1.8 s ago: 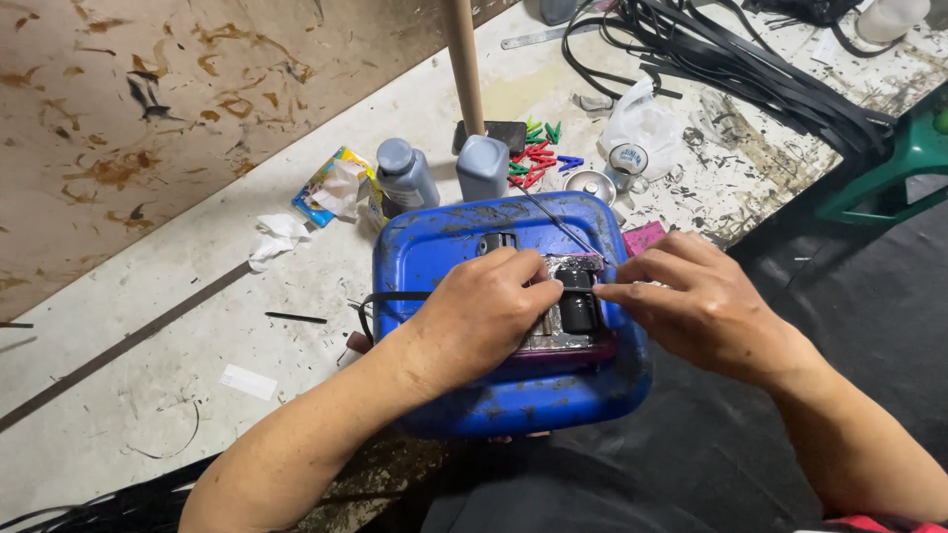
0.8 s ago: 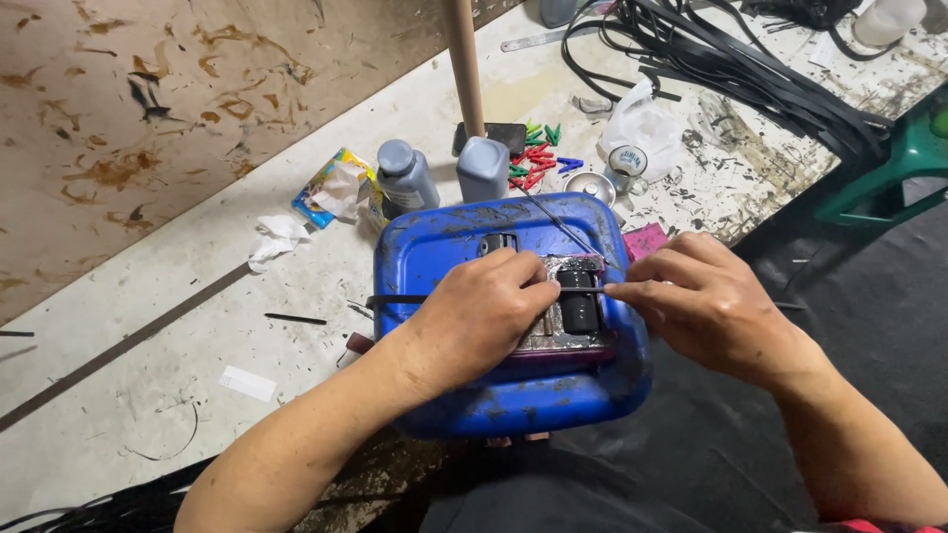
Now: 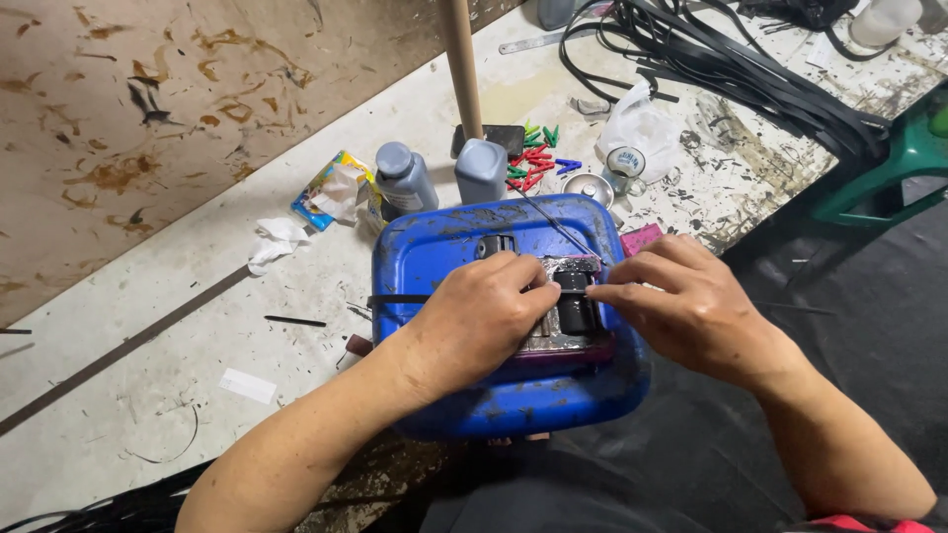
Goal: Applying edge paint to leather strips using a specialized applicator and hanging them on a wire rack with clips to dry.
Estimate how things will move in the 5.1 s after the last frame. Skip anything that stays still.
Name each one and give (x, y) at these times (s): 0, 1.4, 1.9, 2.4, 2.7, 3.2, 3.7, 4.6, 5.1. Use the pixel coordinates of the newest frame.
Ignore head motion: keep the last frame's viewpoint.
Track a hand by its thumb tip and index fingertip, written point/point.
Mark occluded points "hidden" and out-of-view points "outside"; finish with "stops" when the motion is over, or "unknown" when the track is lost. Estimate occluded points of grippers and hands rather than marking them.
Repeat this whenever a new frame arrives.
right hand: (612, 296)/(590, 291) (620, 293)/(604, 291) (622, 297)/(601, 290) (617, 292)/(593, 288) (633, 300)/(614, 292) (631, 297)/(608, 289) (622, 296)/(602, 289) (617, 294)/(594, 288) (617, 292)/(584, 287)

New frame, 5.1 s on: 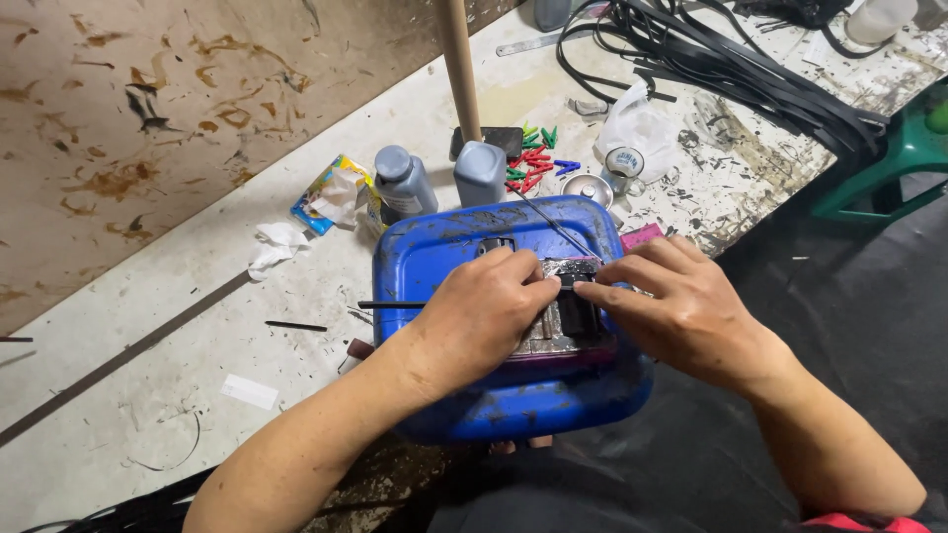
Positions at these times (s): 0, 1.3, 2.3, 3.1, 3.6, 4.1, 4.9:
black leather strip: (569, 289) (564, 287) (569, 286) (607, 285) (622, 284) (632, 286) (618, 301)
magenta edge paint roller applicator: (563, 318) (563, 318) (563, 318) (563, 318) (563, 318) (563, 318) (534, 319)
left hand: (526, 297)/(535, 300) (526, 302)/(535, 301) (531, 297)/(529, 303) (541, 298)/(568, 283) (546, 302)/(593, 277) (540, 394)/(535, 233) (531, 366)/(508, 271)
right hand: (614, 294)/(581, 289) (607, 287)/(578, 287) (614, 289)/(586, 287) (662, 280)/(632, 287) (682, 283)/(648, 286) (684, 289)/(657, 288) (673, 305)/(646, 304)

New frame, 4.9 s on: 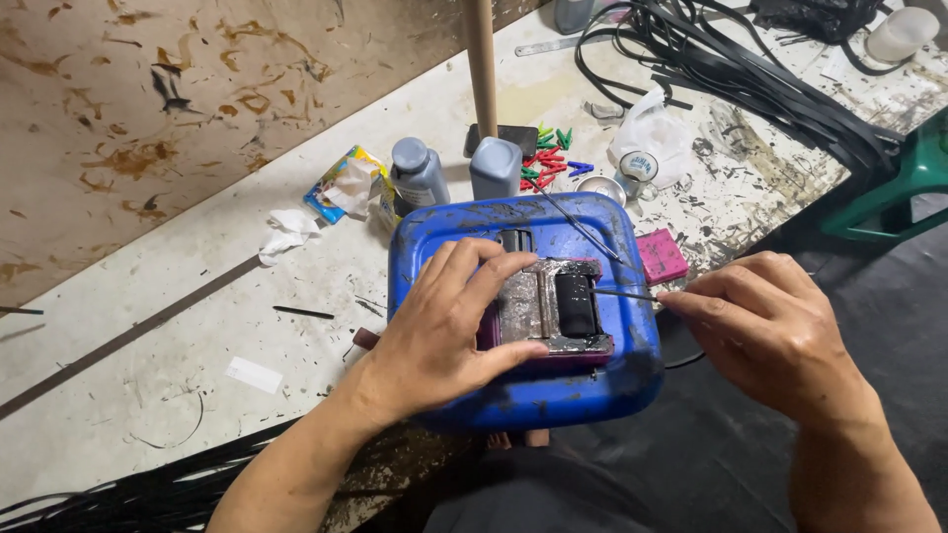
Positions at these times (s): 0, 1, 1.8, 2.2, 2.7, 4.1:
black leather strip: (637, 296) (569, 496) outside outside outside outside
magenta edge paint roller applicator: (551, 311) (536, 295) (536, 295) hidden hidden hidden
left hand: (548, 356)/(531, 260) (551, 496)/(545, 518) outside outside outside outside
right hand: (692, 302)/(665, 301) (605, 506)/(589, 506) outside outside outside outside

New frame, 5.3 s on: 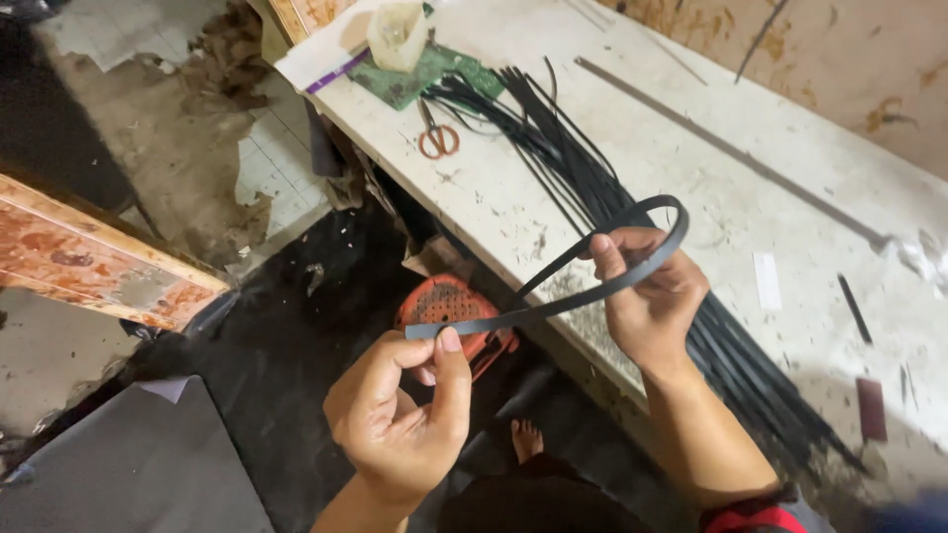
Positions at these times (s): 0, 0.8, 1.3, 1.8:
black leather strip: (652, 259) (618, 21) outside outside
left hand: (445, 332)/(439, 362) (427, 135)/(425, 153) (374, 76)/(378, 92) outside
right hand: (601, 239)/(602, 248) (598, 8)/(599, 28) outside outside

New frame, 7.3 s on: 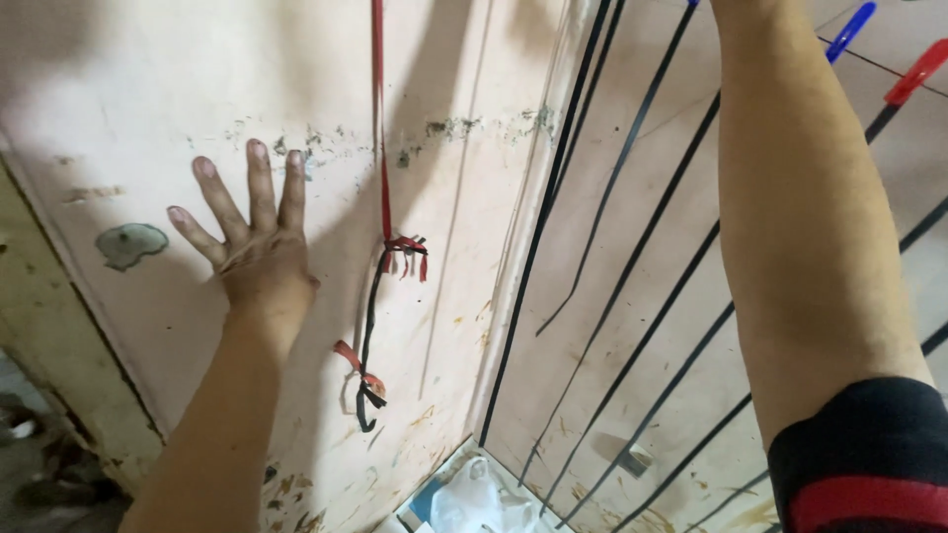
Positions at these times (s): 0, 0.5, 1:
left hand: (251, 283)/(292, 154) (251, 281)/(292, 154) (275, 286)/(288, 155)

